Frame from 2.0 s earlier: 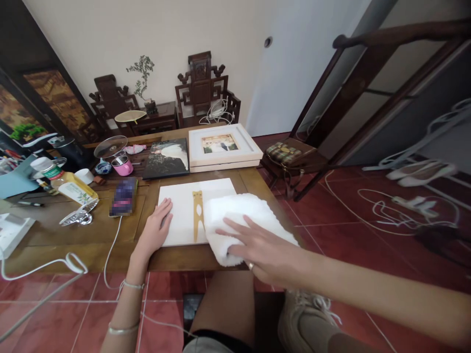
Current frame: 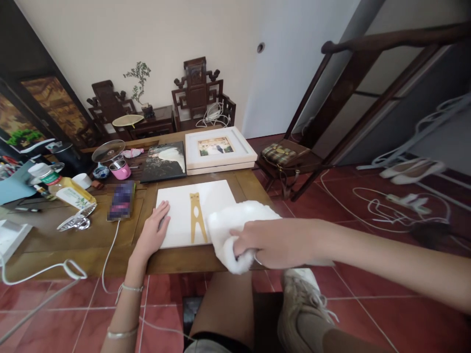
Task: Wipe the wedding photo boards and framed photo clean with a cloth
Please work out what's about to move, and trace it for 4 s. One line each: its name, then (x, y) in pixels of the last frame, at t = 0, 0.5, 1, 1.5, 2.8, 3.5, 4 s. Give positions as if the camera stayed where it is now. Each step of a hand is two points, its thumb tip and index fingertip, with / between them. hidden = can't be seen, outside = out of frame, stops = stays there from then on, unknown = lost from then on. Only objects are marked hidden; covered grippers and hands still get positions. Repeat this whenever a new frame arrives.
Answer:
white fluffy cloth: hidden (222, 183) (234, 215) (210, 195) (197, 210) (200, 225) (197, 192)

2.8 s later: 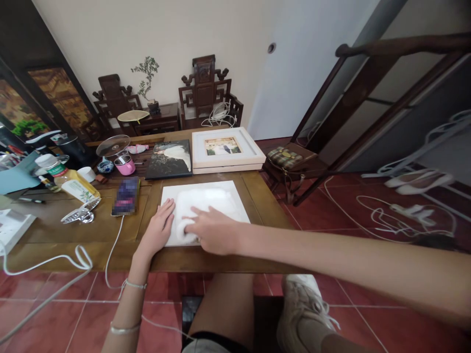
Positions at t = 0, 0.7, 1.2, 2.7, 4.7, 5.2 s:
white fluffy cloth: (204, 209) (206, 224) (204, 190) (193, 186) (240, 201) (240, 204)
right hand: (203, 237)/(187, 236) (205, 261)/(188, 260) (195, 211)/(181, 205) (180, 195)/(175, 199) (252, 216)/(242, 224) (254, 224)/(242, 232)

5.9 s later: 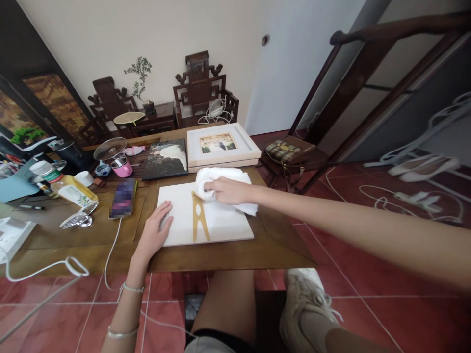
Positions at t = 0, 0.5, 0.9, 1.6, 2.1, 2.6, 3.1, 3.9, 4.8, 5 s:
white fluffy cloth: (222, 185) (222, 228) (208, 190) (204, 197) (186, 204) (205, 206) (180, 186) (240, 206) (231, 194) (243, 220)
left hand: (173, 217)/(175, 206) (173, 217)/(175, 204) (173, 217)/(176, 203) (173, 218)/(176, 204) (153, 206)/(158, 194) (170, 214)/(173, 204) (171, 215)/(175, 205) unknown
right hand: (221, 195)/(209, 199) (230, 267)/(208, 266) (206, 204)/(195, 205) (201, 218)/(191, 218) (180, 234)/(168, 232) (199, 233)/(193, 234) (159, 203)/(160, 195) (245, 237)/(227, 237) (239, 214)/(226, 221) (259, 248)/(240, 261)

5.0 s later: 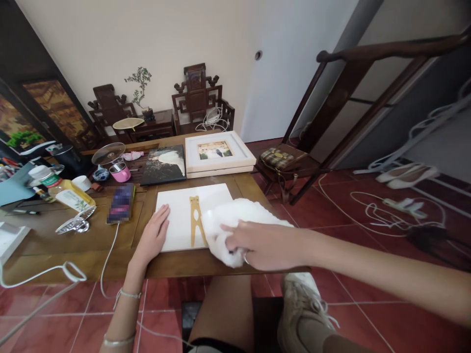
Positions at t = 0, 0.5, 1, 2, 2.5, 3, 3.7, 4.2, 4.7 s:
white fluffy cloth: (239, 225) (222, 186) (235, 212) (214, 227) (208, 195) (212, 225) (198, 192) (203, 233) (193, 192)
right hand: (255, 253)/(236, 265) (221, 196)/(214, 203) (244, 232)/(236, 244) (208, 266)/(188, 258) (200, 212)/(191, 212) (212, 259)/(202, 264) (192, 208)/(183, 211) (189, 272)/(183, 269) (183, 207)/(177, 208)

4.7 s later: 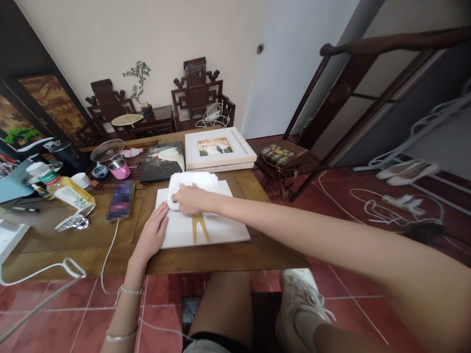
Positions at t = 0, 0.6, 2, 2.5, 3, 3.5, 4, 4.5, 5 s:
white fluffy cloth: (193, 189) (199, 216) (178, 188) (219, 186) (234, 221) (225, 182) (242, 231) (219, 190) (203, 216)
right hand: (183, 204)/(177, 206) (194, 238)/(187, 243) (158, 205)/(157, 198) (214, 190)/(208, 197) (249, 245)/(238, 257) (224, 190)/(217, 195) (269, 261)/(257, 276) (211, 199)/(198, 198) (206, 250)/(184, 244)

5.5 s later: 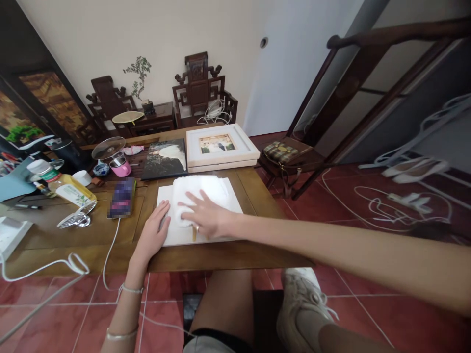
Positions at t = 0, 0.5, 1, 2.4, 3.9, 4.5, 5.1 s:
white fluffy cloth: (200, 198) (201, 201) (184, 209) (226, 182) (223, 204) (205, 215) (199, 214)
left hand: (171, 217)/(174, 204) (171, 217)/(173, 204) (155, 213)/(161, 195) (172, 219)/(174, 206) stops
right hand: (197, 226)/(181, 220) (195, 228)/(181, 223) (177, 236)/(166, 234) (221, 188)/(210, 188) (214, 222)/(204, 222) (200, 253)/(186, 248) (190, 245)/(179, 240)

